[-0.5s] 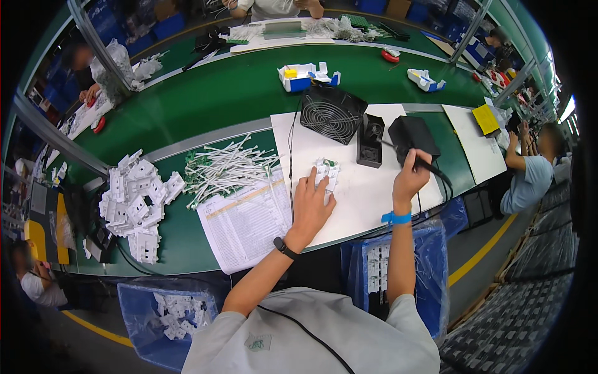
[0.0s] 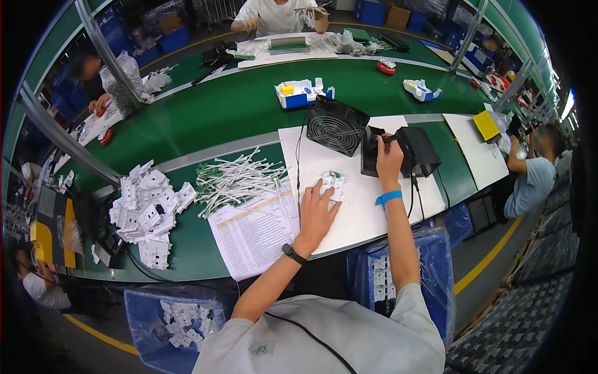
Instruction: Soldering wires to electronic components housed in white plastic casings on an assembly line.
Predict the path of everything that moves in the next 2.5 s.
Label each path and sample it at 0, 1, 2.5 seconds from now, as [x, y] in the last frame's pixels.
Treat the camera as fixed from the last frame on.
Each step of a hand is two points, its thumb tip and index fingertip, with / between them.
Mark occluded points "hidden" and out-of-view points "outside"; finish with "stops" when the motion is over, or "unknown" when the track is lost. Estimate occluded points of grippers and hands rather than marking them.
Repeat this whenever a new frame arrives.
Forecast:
black soldering iron: [389, 139] [378, 145] [363, 152]
white plastic casing with green circuit board: [332, 185] [302, 172] [173, 137]
white plastic casing: [185, 195] [185, 195] [176, 168]
left hand: [337, 204]/[330, 189] [312, 193]/[302, 174] [195, 176]/[177, 159]
right hand: [380, 138]/[382, 140] [379, 152]/[385, 149] [204, 133]/[210, 127]

